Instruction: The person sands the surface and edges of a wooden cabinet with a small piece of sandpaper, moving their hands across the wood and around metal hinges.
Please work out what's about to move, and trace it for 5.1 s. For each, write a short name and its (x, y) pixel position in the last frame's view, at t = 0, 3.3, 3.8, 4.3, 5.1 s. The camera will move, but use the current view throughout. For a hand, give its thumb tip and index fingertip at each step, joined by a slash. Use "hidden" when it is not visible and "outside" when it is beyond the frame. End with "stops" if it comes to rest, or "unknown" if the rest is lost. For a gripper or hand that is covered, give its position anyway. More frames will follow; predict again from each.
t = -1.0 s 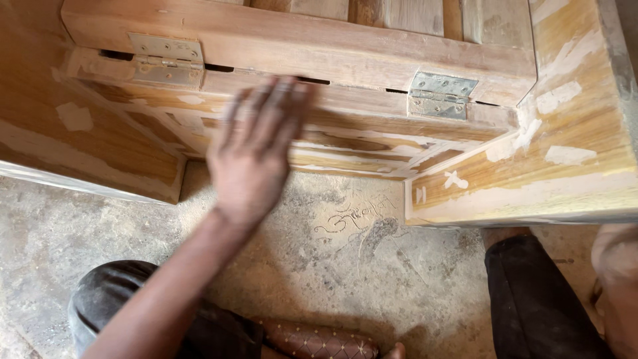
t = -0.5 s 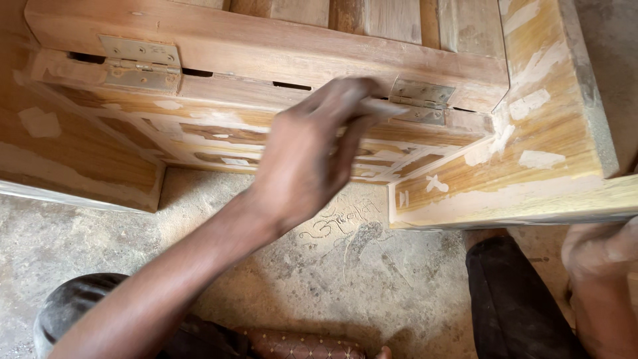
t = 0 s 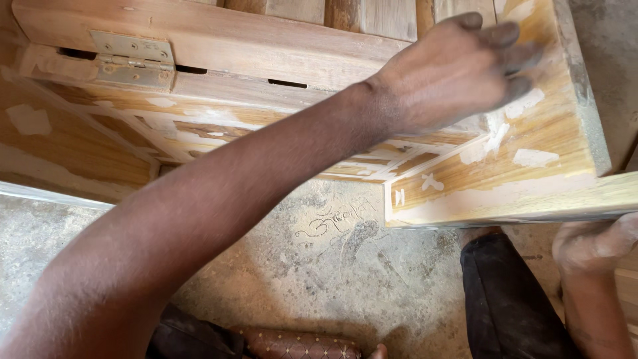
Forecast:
small piece of pinkish sandpaper: hidden (487, 83) (481, 70) (506, 72) (489, 66)
left hand: (479, 72)/(503, 67) (418, 108)/(431, 100) (417, 96)/(422, 96) (449, 112)/(451, 99) (454, 119)/(463, 97)

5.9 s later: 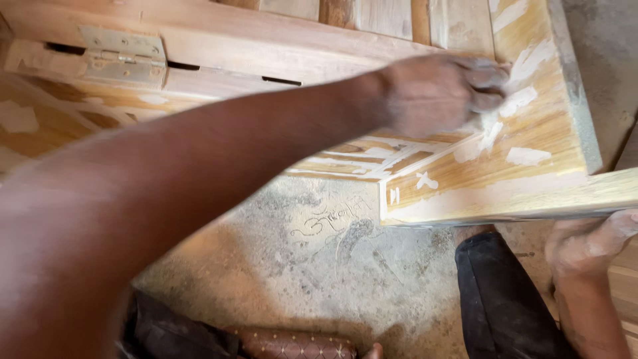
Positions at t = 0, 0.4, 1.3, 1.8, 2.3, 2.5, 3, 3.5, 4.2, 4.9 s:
small piece of pinkish sandpaper: (503, 70) hidden hidden (503, 90) (476, 117) hidden hidden hidden (489, 110) (480, 70)
left hand: (439, 93)/(449, 78) (428, 101)/(442, 87) (467, 90)/(479, 70) (504, 85)/(518, 59) (473, 99)/(499, 75) (489, 91)/(499, 76) (510, 96)/(499, 87) (488, 92)/(482, 85) (483, 92)/(487, 77) (395, 48)/(377, 45)
right hand: (629, 222)/(620, 157) (625, 221)/(618, 156) (627, 220)/(620, 154) (630, 222)/(610, 156) (629, 222)/(614, 156) (629, 221)/(615, 156) (634, 218)/(625, 154) (637, 216)/outside (564, 183)/(586, 148) (487, 102)/(508, 75)

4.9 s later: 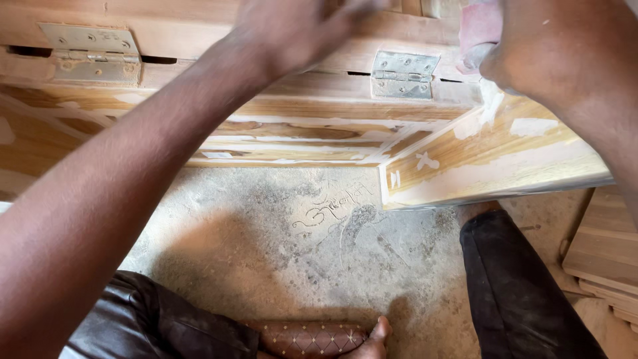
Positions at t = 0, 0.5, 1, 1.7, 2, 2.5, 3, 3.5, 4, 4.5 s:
small piece of pinkish sandpaper: (478, 28) hidden hidden (492, 28) (487, 30) (469, 64) (460, 97) (451, 79) (447, 87) (448, 89)
left hand: (381, 11)/(361, 10) (347, 44)/(318, 47) unknown

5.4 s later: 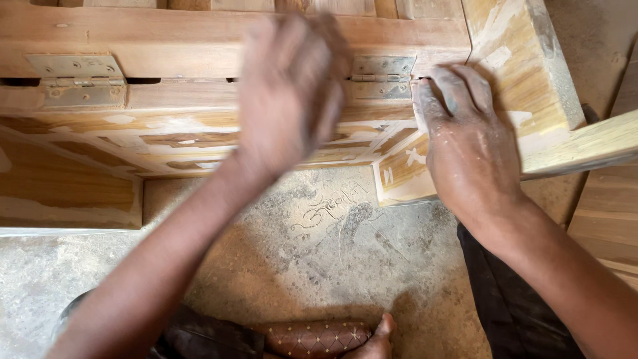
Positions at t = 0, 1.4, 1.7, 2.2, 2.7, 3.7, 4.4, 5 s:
small piece of pinkish sandpaper: (419, 105) (442, 89) (450, 87) (446, 86) (440, 84) (438, 84) (442, 83) (466, 88)
left hand: (342, 81)/(342, 52) (417, 147)/(406, 84) (429, 162)/(411, 86) (426, 154)/(417, 87) (426, 150)/(416, 96) (425, 141)/(418, 84) (427, 143)/(420, 86) (435, 146)/(431, 84)
right hand: (441, 127)/(427, 87) (441, 102)/(435, 73) (447, 103)/(423, 92) (446, 109)/(430, 83) (446, 110)/(426, 88) (441, 116)/(433, 78) (445, 115)/(427, 85) (455, 123)/(445, 84)

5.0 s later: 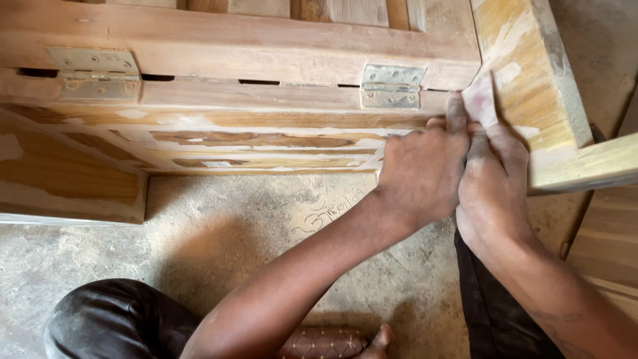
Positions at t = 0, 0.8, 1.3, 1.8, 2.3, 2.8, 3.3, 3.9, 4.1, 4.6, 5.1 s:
small piece of pinkish sandpaper: (480, 101) (472, 110) (407, 165) (385, 118) (384, 123) (387, 119) hidden hidden hidden hidden hidden
left hand: (446, 156)/(444, 95) (442, 156)/(441, 101) (362, 185)/(378, 163) (249, 43)/(248, 31) (195, 17)/(189, 20) (205, 13)/(190, 28) (202, 22)/(198, 28) (195, 18)/(196, 29) (197, 19)/(195, 31) (203, 16)/(196, 31) (196, 24)/(199, 19)
right hand: (467, 135)/(458, 96) (454, 148)/(457, 95) (413, 191)/(432, 135) (406, 130)/(400, 113) (395, 128)/(385, 113) (397, 123)/(384, 109) (391, 123)/(373, 114) (376, 121)/(362, 110) (383, 120)/(374, 109) (381, 121)/(365, 113) (375, 118)/(359, 112)

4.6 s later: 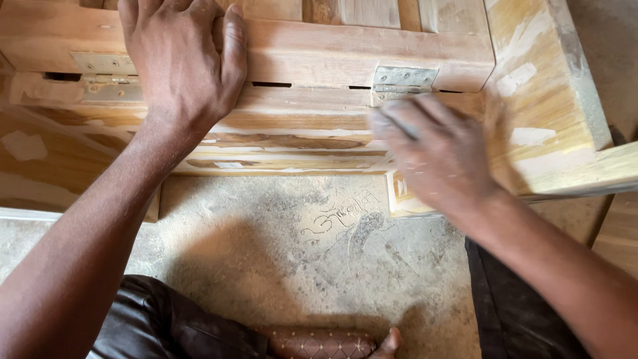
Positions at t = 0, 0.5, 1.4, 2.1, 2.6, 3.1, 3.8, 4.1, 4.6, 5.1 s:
small piece of pinkish sandpaper: hidden hidden (420, 228) (405, 220) (416, 132) (425, 134) (437, 138) (421, 134) (411, 133) (408, 132)
left hand: (225, 19)/(217, 34) (219, 27)/(221, 22) (387, 161)/(414, 126) (405, 217)/(396, 184) (386, 135)/(398, 123) (393, 135)/(390, 130) (429, 122)/(414, 127) (400, 124)/(394, 118) (401, 121)/(387, 120) (404, 117)/(386, 122)
right hand: (397, 122)/(381, 113) (391, 118)/(375, 113) (427, 236)/(411, 219) (427, 231)/(428, 212) (553, 219)/(587, 200) (544, 205)/(560, 160) (497, 205)/(498, 179) (497, 206)/(497, 182) (493, 207)/(495, 187) (493, 209)/(494, 188)

